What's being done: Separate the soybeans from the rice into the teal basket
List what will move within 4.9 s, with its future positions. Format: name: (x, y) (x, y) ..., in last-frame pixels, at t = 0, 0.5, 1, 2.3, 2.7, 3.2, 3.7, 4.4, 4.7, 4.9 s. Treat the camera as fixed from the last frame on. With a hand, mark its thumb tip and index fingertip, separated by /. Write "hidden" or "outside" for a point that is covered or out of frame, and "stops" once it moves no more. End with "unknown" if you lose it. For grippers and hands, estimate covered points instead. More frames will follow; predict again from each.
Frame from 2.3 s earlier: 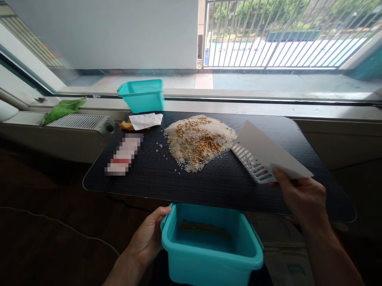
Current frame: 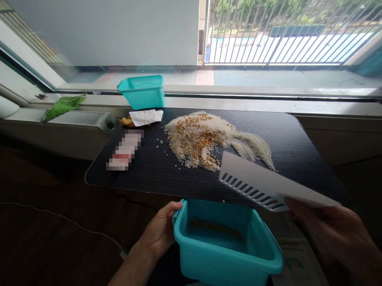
white slotted plastic scraper: (266, 184) (276, 171) (264, 160) (223, 156) (227, 163) (254, 163) (275, 189) (264, 200) (259, 173) (252, 169)
teal basket with soybeans: (227, 242) (234, 246) (234, 245) (225, 237) (219, 237) (225, 239) (237, 244) (234, 243) stops
right hand: (285, 200)/(283, 200) (294, 192)/(292, 194) (281, 175)/(278, 177) (237, 162)/(229, 157) (241, 169)/(232, 164) (269, 178)/(263, 168) (294, 203)/(286, 194) (286, 212)/(279, 205) (274, 186)/(270, 180) (271, 182)/(266, 178)

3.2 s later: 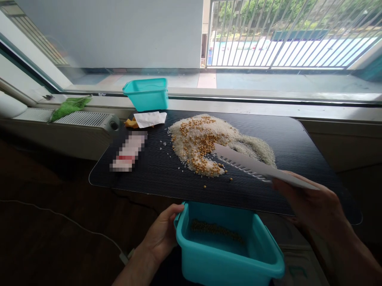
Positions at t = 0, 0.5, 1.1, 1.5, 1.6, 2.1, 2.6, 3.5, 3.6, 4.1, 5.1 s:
white slotted plastic scraper: (258, 168) (280, 195) (268, 205) (263, 178) (256, 174) (255, 180) (285, 201) (252, 187) (269, 178) (257, 177) (246, 178)
teal basket with soybeans: (228, 245) (240, 250) (237, 249) (237, 248) (236, 248) (235, 247) (241, 251) (230, 247) (229, 247) (230, 248) (224, 246)
left hand: (186, 207)/(187, 210) (192, 207)/(192, 211) (191, 207)/(188, 212) (190, 207)/(186, 214) (190, 207)/(187, 212) (189, 207)/(189, 211) (194, 208)/(192, 210) (186, 207)/(185, 211) (186, 207)/(182, 211) (187, 208)/(189, 209) (182, 206)/(184, 207)
right hand: (274, 183)/(267, 173) (299, 210)/(291, 200) (291, 219)/(283, 211) (279, 192)/(274, 185) (276, 188)/(270, 183) (273, 191)/(267, 184) (312, 222)/(307, 219) (269, 204)/(267, 201) (283, 197)/(283, 196) (274, 193)/(273, 193) (263, 192)/(264, 196)

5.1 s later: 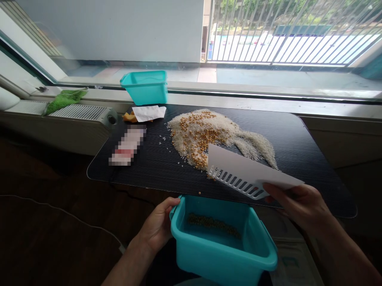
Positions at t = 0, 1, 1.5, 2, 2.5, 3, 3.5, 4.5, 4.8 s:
white slotted plastic scraper: (246, 172) (255, 177) (260, 179) (249, 163) (241, 169) (251, 175) (250, 176) (231, 171) (234, 173)
teal basket with soybeans: (223, 238) (208, 235) (221, 238) (226, 239) (226, 239) (222, 239) (220, 239) (205, 234) (206, 233)
left hand: (182, 200)/(184, 201) (172, 198)/(170, 201) (182, 200)/(181, 202) (185, 201)/(187, 202) (184, 200)/(185, 201) (180, 200)/(183, 202) (180, 200)/(181, 202) (170, 198)/(170, 200) (169, 199)/(171, 199)

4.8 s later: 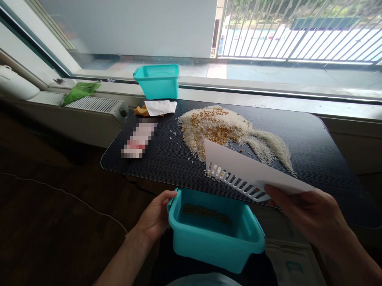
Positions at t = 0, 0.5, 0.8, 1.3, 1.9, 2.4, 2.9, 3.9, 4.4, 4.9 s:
white slotted plastic scraper: (248, 172) (241, 179) (245, 177) (252, 174) (266, 179) (267, 179) (262, 181) (238, 188) (253, 205) (277, 165)
teal basket with soybeans: (215, 230) (216, 231) (206, 226) (219, 235) (233, 240) (233, 239) (233, 240) (219, 233) (224, 235) (235, 239)
left hand: (178, 194)/(180, 195) (179, 194)/(180, 195) (171, 193)/(173, 194) (179, 197)/(179, 199) (190, 197)/(193, 199) (190, 197)/(191, 200) (190, 197)/(191, 199) (180, 194)/(183, 197) (185, 195)/(181, 199) (193, 198)/(196, 197)
right hand: (263, 188)/(259, 189) (259, 196)/(254, 196) unknown

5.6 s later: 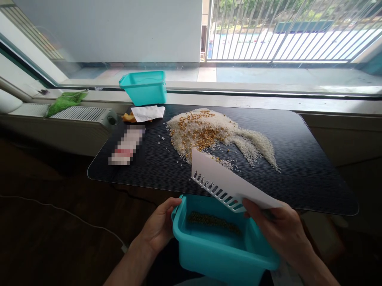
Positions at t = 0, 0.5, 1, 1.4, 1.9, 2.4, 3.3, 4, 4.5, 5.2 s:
white slotted plastic scraper: (228, 183) (262, 175) (284, 159) (257, 153) (249, 163) (248, 172) (250, 168) (252, 172) (251, 174) (252, 178)
right hand: (245, 201)/(239, 194) (271, 193)/(273, 200) (289, 175)/(287, 178) (266, 169)/(267, 171) (263, 180)/(262, 185) (265, 187)/(261, 183) (265, 183)/(268, 191) (267, 190)/(265, 188) (266, 192)/(264, 190) (267, 196)/(265, 194)

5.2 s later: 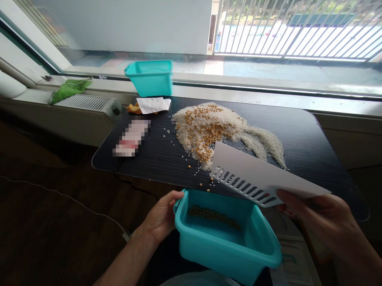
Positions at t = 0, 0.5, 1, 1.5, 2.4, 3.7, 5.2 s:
white slotted plastic scraper: (260, 176) (249, 178) (218, 174) (217, 166) (257, 158) (252, 171) (253, 181)
teal basket with soybeans: (227, 235) (223, 233) (211, 228) (201, 222) (221, 232) stops
left hand: (185, 195)/(185, 197) (182, 195)/(179, 200) (174, 192)/(169, 197) (165, 191)/(167, 191) (181, 193)/(181, 195) stops
right hand: (276, 196)/(272, 193) (266, 197)/(262, 192) (239, 189)/(235, 188) (232, 178)/(238, 188) (269, 171)/(270, 175) (266, 187)/(266, 189) (271, 198)/(271, 204)

